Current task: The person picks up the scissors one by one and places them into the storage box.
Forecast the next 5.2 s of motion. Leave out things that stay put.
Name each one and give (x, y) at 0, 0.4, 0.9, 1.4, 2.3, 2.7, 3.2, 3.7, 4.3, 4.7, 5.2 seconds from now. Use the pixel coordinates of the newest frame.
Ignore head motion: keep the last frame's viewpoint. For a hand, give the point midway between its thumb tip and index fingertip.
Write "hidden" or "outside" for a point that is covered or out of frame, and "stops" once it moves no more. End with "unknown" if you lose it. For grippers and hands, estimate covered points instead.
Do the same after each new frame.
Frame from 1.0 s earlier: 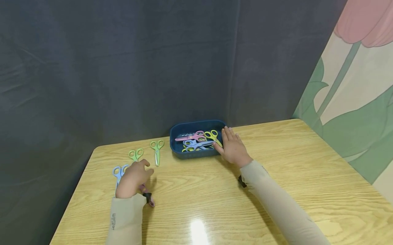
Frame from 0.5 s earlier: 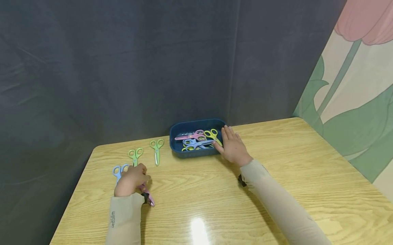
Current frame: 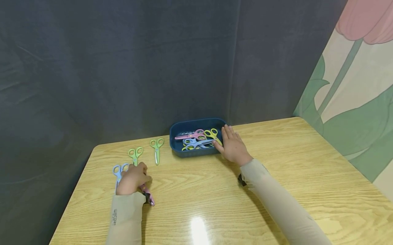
pink scissors: (144, 190) (145, 191) (146, 191) (147, 188) (156, 170) (159, 165) (161, 156) (165, 147) (167, 142) (173, 142) (173, 144)
left hand: (153, 175) (152, 177) (152, 177) (153, 173) (154, 159) (151, 154) (152, 150) (155, 147) (162, 147) (169, 148) (172, 148)

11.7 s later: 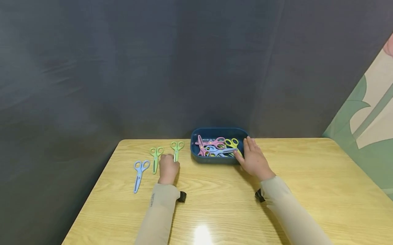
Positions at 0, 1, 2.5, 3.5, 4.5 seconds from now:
green scissors: (177, 151) (180, 152) (181, 149) (181, 149) (180, 141)
left hand: (180, 162) (181, 161) (179, 157) (181, 157) (180, 149)

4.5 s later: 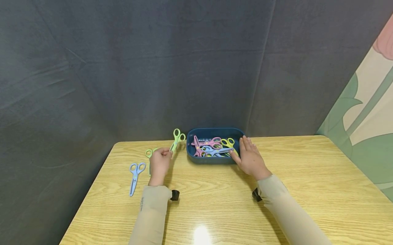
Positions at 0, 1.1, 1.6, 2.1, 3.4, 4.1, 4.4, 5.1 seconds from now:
green scissors: (176, 142) (192, 143) (195, 145) (196, 145) (206, 145) (210, 145) stops
left hand: (176, 150) (191, 151) (192, 152) (195, 151) (202, 147) (206, 149) stops

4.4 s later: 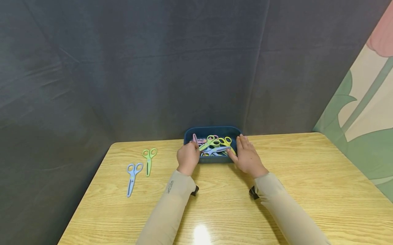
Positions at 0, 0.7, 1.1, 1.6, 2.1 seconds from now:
left hand: (203, 149) (203, 148) (203, 148) (202, 149) (192, 147)

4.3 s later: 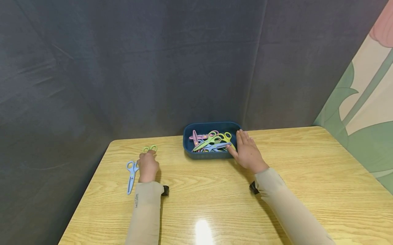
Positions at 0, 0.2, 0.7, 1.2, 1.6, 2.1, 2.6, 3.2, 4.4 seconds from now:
green scissors: (149, 154) (150, 154) (150, 155) (155, 155) (156, 156) (159, 154) (160, 152) (161, 150) (173, 139)
left hand: (159, 157) (159, 158) (157, 158) (158, 160) (159, 164) (161, 162) (162, 161) (164, 156) (177, 146)

